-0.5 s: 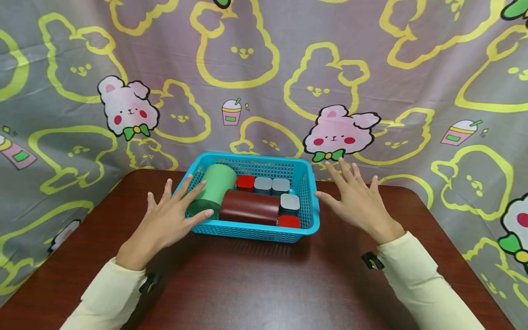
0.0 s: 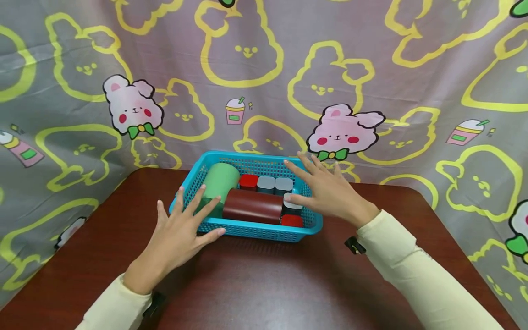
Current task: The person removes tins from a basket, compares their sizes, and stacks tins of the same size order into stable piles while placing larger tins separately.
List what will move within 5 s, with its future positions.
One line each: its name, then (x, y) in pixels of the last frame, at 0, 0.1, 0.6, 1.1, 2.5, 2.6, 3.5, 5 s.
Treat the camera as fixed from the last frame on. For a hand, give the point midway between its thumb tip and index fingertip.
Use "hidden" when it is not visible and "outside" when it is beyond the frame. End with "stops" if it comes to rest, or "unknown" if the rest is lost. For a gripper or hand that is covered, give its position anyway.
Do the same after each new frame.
dark red cylindrical tin: (252, 206) (252, 206) (252, 206) (252, 206) (253, 209) (253, 209) (252, 210) (269, 180)
left hand: (220, 215) (222, 217) (223, 221) (226, 224) stops
right hand: (286, 180) (279, 182) (250, 192) (245, 198) (234, 208) (234, 208) (234, 211) (255, 177)

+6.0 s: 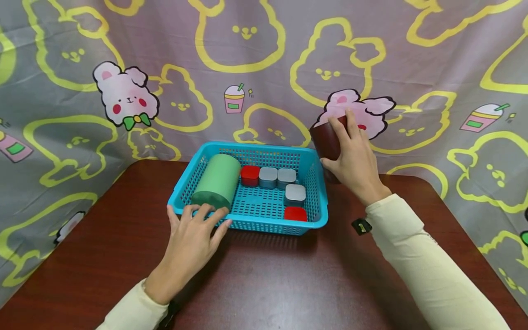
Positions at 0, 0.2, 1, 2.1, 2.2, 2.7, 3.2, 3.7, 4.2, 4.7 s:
dark red cylindrical tin: (332, 147) (336, 150) (343, 159) (345, 165) (345, 165) (347, 166) stops
right hand: (326, 137) (329, 139) (338, 150) (340, 156) (340, 156) (343, 159) (342, 162) (344, 165) (343, 165) (345, 161)

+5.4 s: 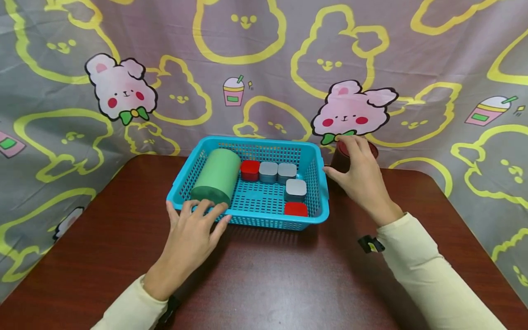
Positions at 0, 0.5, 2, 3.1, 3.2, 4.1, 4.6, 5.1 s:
small red square tin: (296, 211) (296, 211) (296, 211) (284, 208) (283, 208) (277, 207) (274, 206) (273, 203)
right hand: (331, 154) (307, 162) (276, 192) (275, 198) (275, 199) (272, 209) (270, 207) (270, 201)

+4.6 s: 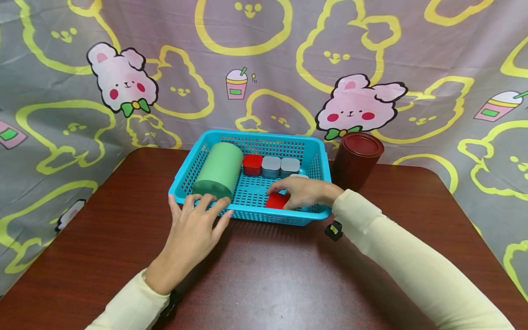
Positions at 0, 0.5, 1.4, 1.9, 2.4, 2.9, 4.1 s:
small red square tin: (277, 202) (276, 199) (293, 181) (320, 175) (350, 177) (368, 190) (371, 204)
right hand: (273, 203) (273, 197) (290, 177) (317, 170) (346, 170) (364, 182) (369, 196)

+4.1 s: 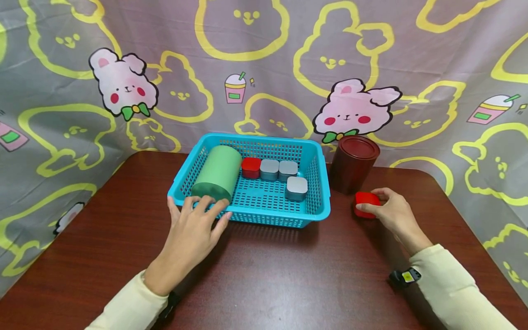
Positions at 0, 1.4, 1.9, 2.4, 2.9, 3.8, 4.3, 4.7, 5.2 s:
small silver square tin: (296, 189) (296, 189) (296, 189) (296, 189) (296, 190) (294, 191) (288, 194) (283, 196) (279, 198)
right hand: (366, 198) (340, 172) (312, 166) (292, 171) (287, 174) (286, 178) (285, 184) (281, 191) (276, 194)

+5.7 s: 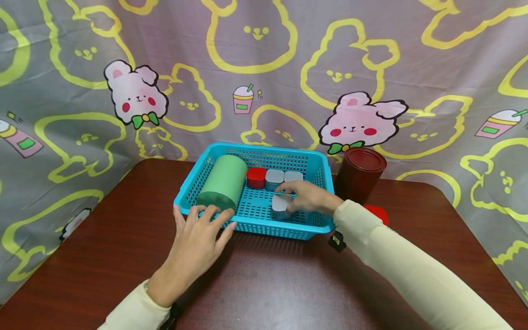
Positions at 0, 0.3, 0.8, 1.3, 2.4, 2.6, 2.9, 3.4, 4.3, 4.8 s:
small silver square tin: (282, 206) (281, 201) (285, 195) (302, 189) (374, 200) (378, 204) (380, 207) stops
right hand: (279, 202) (279, 200) (282, 193) (299, 187) (373, 198) (377, 202) (380, 205) (381, 206) (377, 194) (343, 174)

